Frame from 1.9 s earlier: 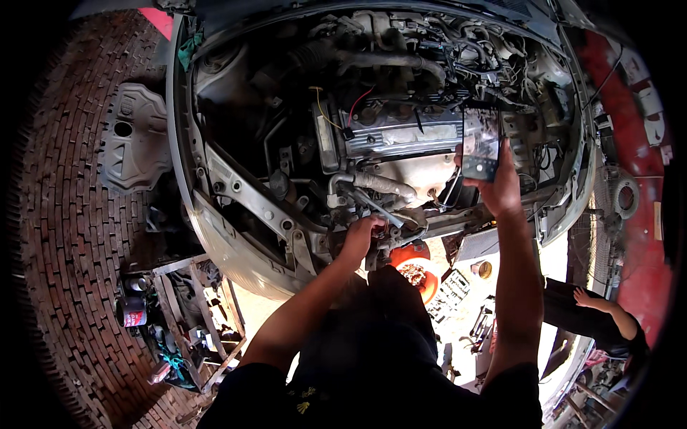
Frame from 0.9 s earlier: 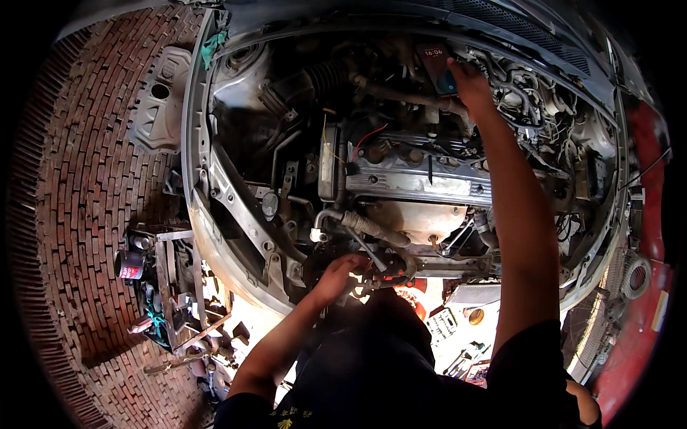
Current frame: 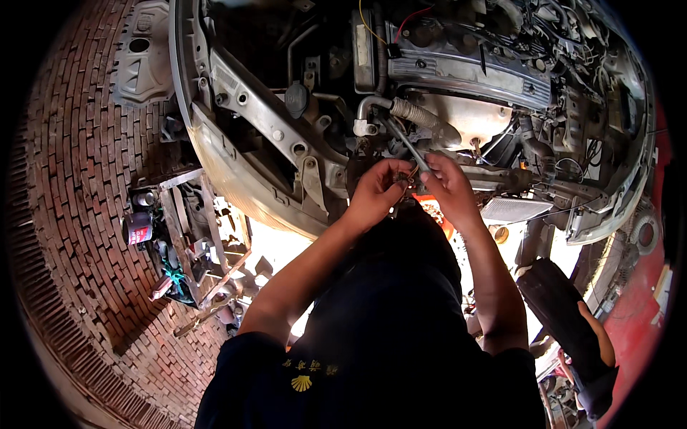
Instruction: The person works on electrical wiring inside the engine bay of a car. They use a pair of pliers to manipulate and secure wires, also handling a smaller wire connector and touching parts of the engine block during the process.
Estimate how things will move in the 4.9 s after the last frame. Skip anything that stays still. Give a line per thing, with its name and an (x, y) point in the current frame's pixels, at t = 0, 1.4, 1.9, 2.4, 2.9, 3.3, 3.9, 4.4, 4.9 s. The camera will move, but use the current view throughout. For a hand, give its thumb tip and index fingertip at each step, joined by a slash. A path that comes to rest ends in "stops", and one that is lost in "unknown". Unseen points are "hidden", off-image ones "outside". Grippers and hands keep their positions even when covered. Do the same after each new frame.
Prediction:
small wire connector with thin wires: (406, 178) (402, 171) (404, 168) stops
left hand: (404, 185)/(410, 169) (395, 166)/(398, 163) (403, 174)/(400, 158) (403, 170)/(402, 159) (403, 172)/(401, 155) (401, 173)/(398, 154) (403, 168)/(403, 158) stops
right hand: (424, 173)/(426, 159) (408, 170)/(409, 167) stops

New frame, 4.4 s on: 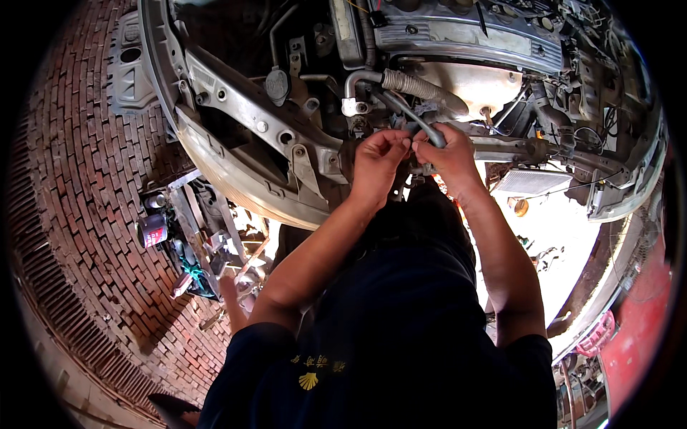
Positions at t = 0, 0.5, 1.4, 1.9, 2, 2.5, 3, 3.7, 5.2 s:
left hand: (406, 142)/(408, 133) (408, 144)/(408, 136) (409, 147)/(411, 147) (407, 148)/(410, 147) (406, 147)/(410, 147) (406, 148)/(409, 150) (410, 155)/(410, 153) (404, 135)/(407, 134) (395, 143)/(397, 141)
right hand: (416, 144)/(415, 138) (416, 147)/(416, 139) (414, 148)/(419, 142) (446, 136)/(435, 133) (454, 139)/(442, 133) (421, 159)/(421, 156) (417, 150)/(419, 150) (420, 148)/(422, 146) (492, 148)/(485, 144)

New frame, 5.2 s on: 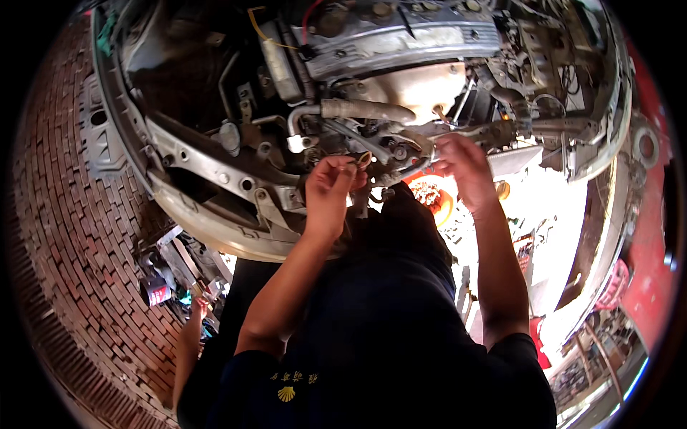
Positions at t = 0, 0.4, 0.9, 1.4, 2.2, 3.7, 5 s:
needle-nose pliers: hidden hidden hidden (488, 229) (410, 187) (396, 177) (392, 175)
small wire connector with thin wires: (359, 164) (366, 173) (359, 165) (368, 157) (371, 164) (378, 175) (376, 172)
left hand: (351, 165)/(353, 162) (357, 180)/(357, 172) (353, 170)/(351, 161) (361, 161)/(360, 155) (367, 167)/(362, 165) (371, 173)/(369, 171) (370, 170)/(368, 169)
right hand: (447, 145)/(440, 142) (428, 186)/(424, 187) (417, 163)/(412, 169) (520, 240)/(469, 243) (418, 212)/(418, 201) (400, 193)/(402, 185) (383, 191)/(388, 188)

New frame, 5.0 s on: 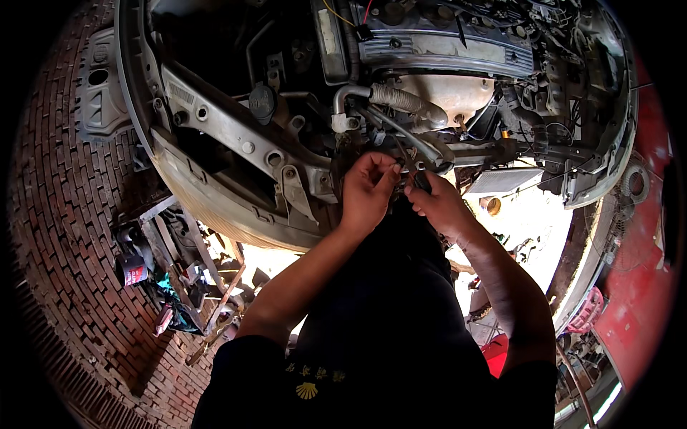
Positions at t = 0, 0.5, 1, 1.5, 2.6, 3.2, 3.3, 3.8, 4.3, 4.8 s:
needle-nose pliers: (416, 175) (415, 175) (417, 185) (430, 187) (459, 204) (449, 200) (451, 199) (471, 162) (450, 132) (454, 133)
small wire connector with thin wires: (403, 169) (401, 170) (402, 171) (394, 165) hidden hidden hidden (411, 138) (418, 147) (406, 160)
left hand: (397, 167)/(394, 165) (396, 168)/(392, 166) (397, 167)/(395, 166) (389, 160)/(388, 161) outside (388, 184)/(390, 168) (391, 160)/(388, 142) (411, 134)/(413, 137) (409, 137)/(414, 139) (401, 146)/(403, 142)
right hand: (407, 190)/(408, 188) (405, 186)/(408, 180) (410, 188)/(404, 190) (421, 212)/(420, 216) (446, 218)/(441, 228) (434, 216)/(431, 213) (434, 215)/(431, 212) (453, 171)/(455, 169) (422, 151)/(430, 146) (430, 149)/(434, 143)

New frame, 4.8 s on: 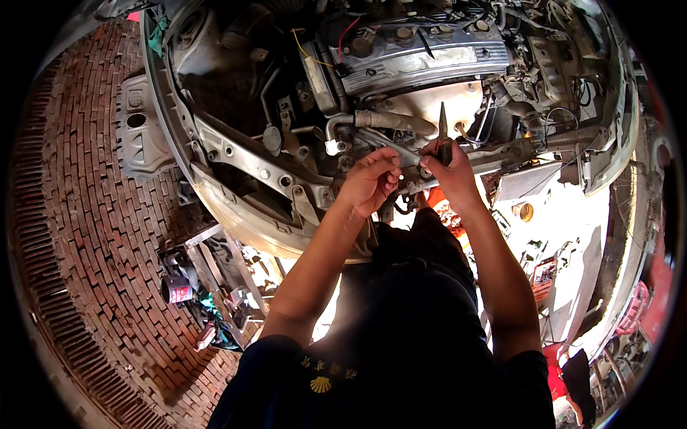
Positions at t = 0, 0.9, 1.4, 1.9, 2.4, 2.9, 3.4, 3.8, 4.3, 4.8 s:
needle-nose pliers: (443, 139) (425, 128) (429, 125) (423, 111) (431, 141) (415, 147) (415, 150) (410, 150) stops
small wire connector with thin wires: (400, 172) (398, 152) (400, 150) (401, 140) (390, 133) (393, 140) stops
left hand: (394, 160)/(395, 156) (390, 149)/(394, 146) (398, 147)/(395, 137) (395, 144)/(390, 130) (383, 133)/(383, 132) (387, 141)/(384, 134) (388, 143)/(384, 133) (386, 151)/(386, 142) stops
right hand: (424, 159)/(428, 153) (408, 147)/(407, 146) (415, 141)/(413, 142) (411, 131)/(410, 131) (435, 159)/(440, 142) (421, 160)/(425, 142) (411, 168)/(417, 168) (410, 160)/(417, 137) (409, 152)/(420, 148) (405, 161)/(416, 155)

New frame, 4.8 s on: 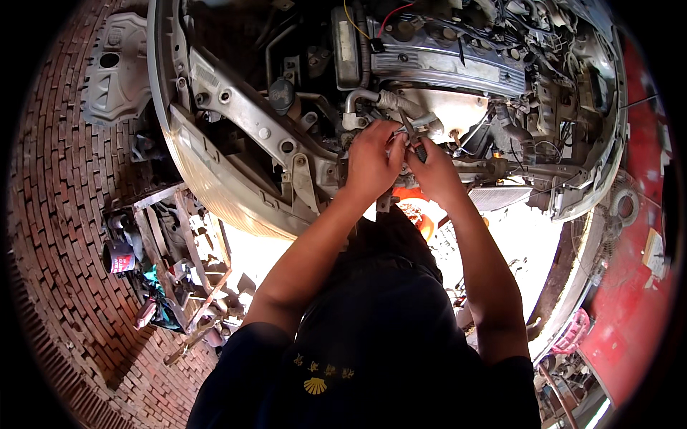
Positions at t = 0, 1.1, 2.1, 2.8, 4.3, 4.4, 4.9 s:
needle-nose pliers: (413, 139) (434, 134) (427, 147) (430, 145) (434, 145) (440, 146) (429, 143)
small wire connector with thin wires: (403, 134) (401, 146) (402, 161) (401, 158) (403, 144) (404, 147) (397, 163)
left hand: (400, 137)/(400, 129) (396, 146)/(398, 140) (398, 155)/(403, 154) (392, 151)/(398, 151) (401, 140)/(408, 148) (402, 141)/(406, 148) (394, 160)/(404, 145)
right hand: (406, 154)/(416, 151) (411, 149)/(422, 134) (407, 163)/(408, 156) (411, 159)/(410, 153) (415, 161)/(415, 153) (419, 161)/(420, 151) (415, 156)/(416, 148)

